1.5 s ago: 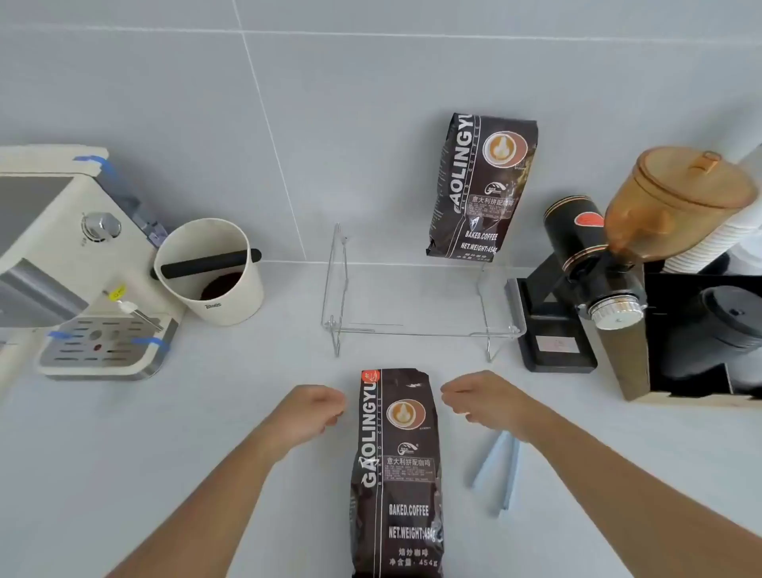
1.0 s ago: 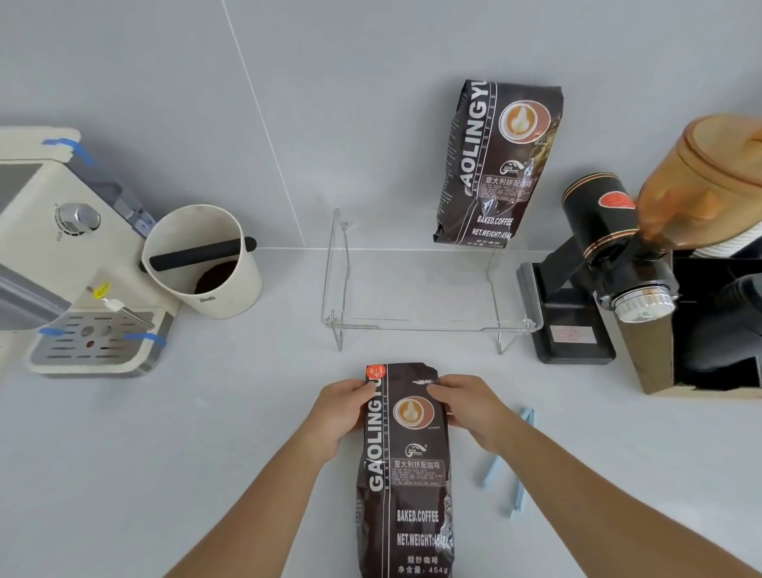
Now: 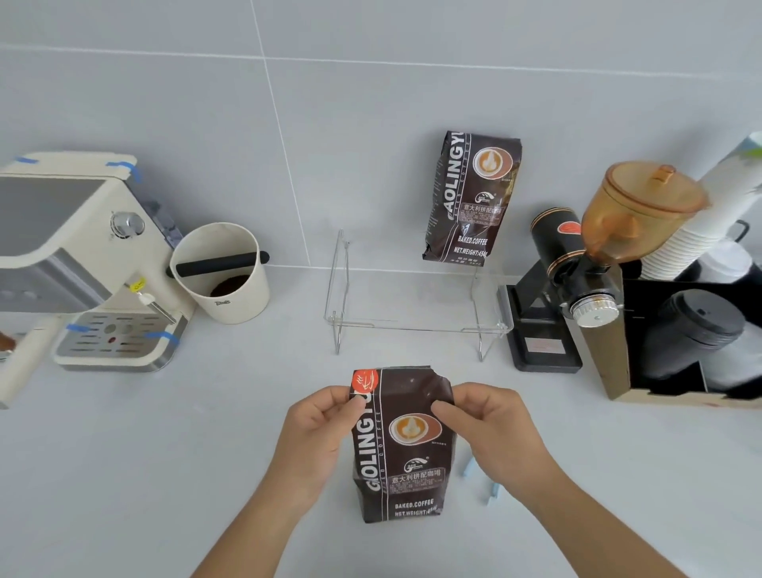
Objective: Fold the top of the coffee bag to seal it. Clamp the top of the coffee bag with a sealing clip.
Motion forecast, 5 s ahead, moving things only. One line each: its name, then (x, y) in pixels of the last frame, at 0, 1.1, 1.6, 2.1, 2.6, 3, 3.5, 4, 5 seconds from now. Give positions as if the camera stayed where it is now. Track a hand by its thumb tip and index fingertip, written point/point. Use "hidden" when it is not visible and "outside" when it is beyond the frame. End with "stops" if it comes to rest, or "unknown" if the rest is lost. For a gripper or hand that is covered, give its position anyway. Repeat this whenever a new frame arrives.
dark brown coffee bag: (404, 446) (417, 455) (414, 460) (415, 455) (415, 458) (415, 461) (420, 463) (421, 461) (423, 457)
light blue sealing clip: (486, 483) (486, 483) (486, 483) (486, 483) (486, 483) (486, 483) (486, 483) (486, 483) (512, 444)
left hand: (362, 399)/(371, 399) (379, 412)/(387, 388) (380, 409)/(386, 399) (391, 422)/(399, 384) (391, 413)/(401, 398) (399, 413)/(410, 415) (388, 414)/(403, 414) (384, 418)/(400, 414) (387, 418)/(398, 407)
right hand: (435, 409)/(432, 417) (439, 409)/(425, 387) (433, 406)/(434, 415) (431, 396)/(427, 394) (428, 421)/(424, 411) (438, 417)/(426, 418) (458, 418)/(448, 414) (525, 448)/(520, 453) (518, 447)/(517, 451)

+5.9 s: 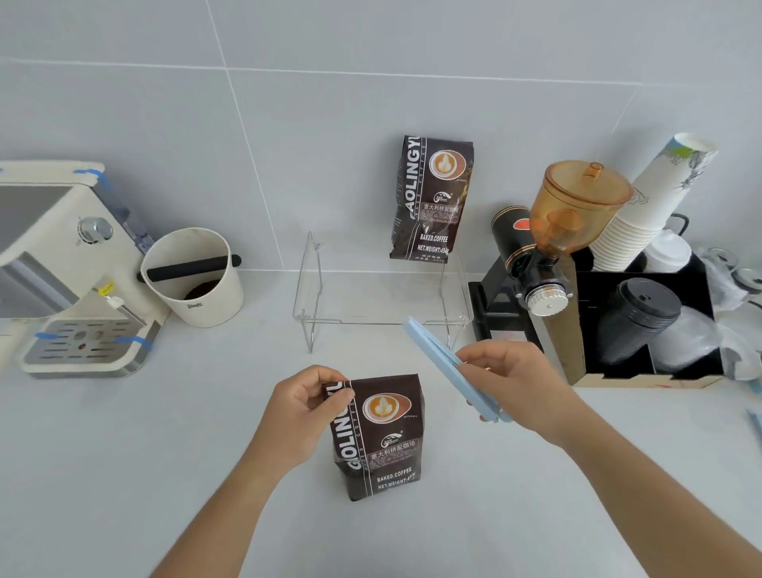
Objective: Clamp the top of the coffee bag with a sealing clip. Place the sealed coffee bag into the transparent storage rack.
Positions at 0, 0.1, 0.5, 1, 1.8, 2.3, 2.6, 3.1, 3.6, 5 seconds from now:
dark brown coffee bag: (380, 435) (380, 436) (380, 437) (378, 438) (379, 439) (378, 441) (379, 442) (381, 444) (379, 445) (372, 402)
light blue sealing clip: (456, 371) (436, 371) (395, 381) (367, 396) (360, 407) (371, 396) (376, 395) (383, 397) (375, 398) (365, 340)
left hand: (346, 396)/(348, 391) (344, 394)/(352, 389) (340, 399)/(339, 384) (342, 399)/(340, 353) (348, 425)/(341, 361) (347, 404)/(346, 388) (345, 402)/(346, 390) (365, 398)/(368, 376) (364, 399)/(364, 378) (346, 422)/(334, 380)
right hand: (457, 368)/(449, 364) (444, 368)/(434, 367) (411, 366)/(400, 368) (386, 366)/(375, 366) (391, 367)/(381, 378) (420, 381)/(406, 377) (430, 408)/(419, 367) (428, 398)/(420, 382) (431, 398)/(422, 384) (396, 406)/(392, 372)

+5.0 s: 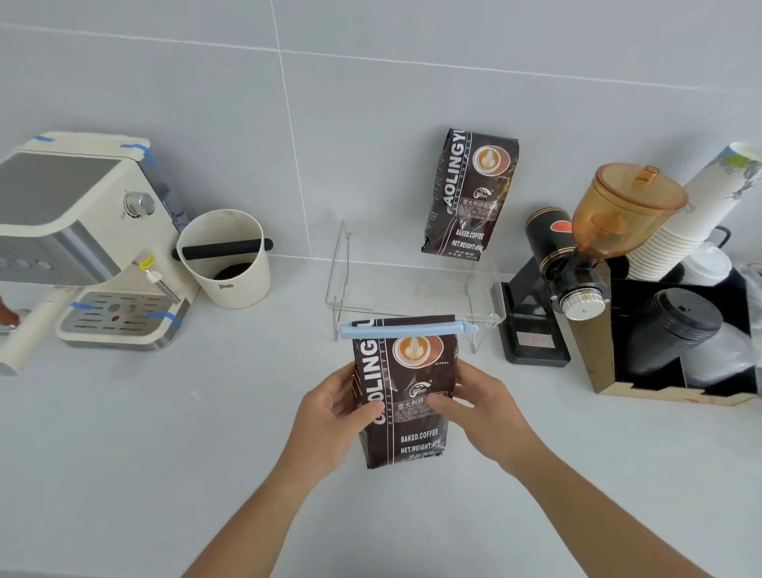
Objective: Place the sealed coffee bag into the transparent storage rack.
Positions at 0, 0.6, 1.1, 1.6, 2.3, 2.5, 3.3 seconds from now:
dark brown coffee bag: (405, 392) (403, 250) (398, 177) (385, 188) (387, 195) (386, 189) (385, 182)
light blue sealing clip: (407, 329) (414, 168) (402, 107) (391, 143) (394, 154) (393, 139) (392, 127)
left hand: (377, 410)/(367, 367) (370, 271)/(355, 223) (366, 194)/(363, 156) (361, 195)/(361, 165) (369, 227)/(354, 184) (369, 227)/(356, 181) (370, 215)/(368, 187)
right hand: (429, 398)/(426, 364) (433, 260)/(430, 234) (419, 188)/(424, 152) (400, 204)/(410, 177) (401, 213)/(409, 185) (402, 207)/(405, 182) (407, 202)/(396, 177)

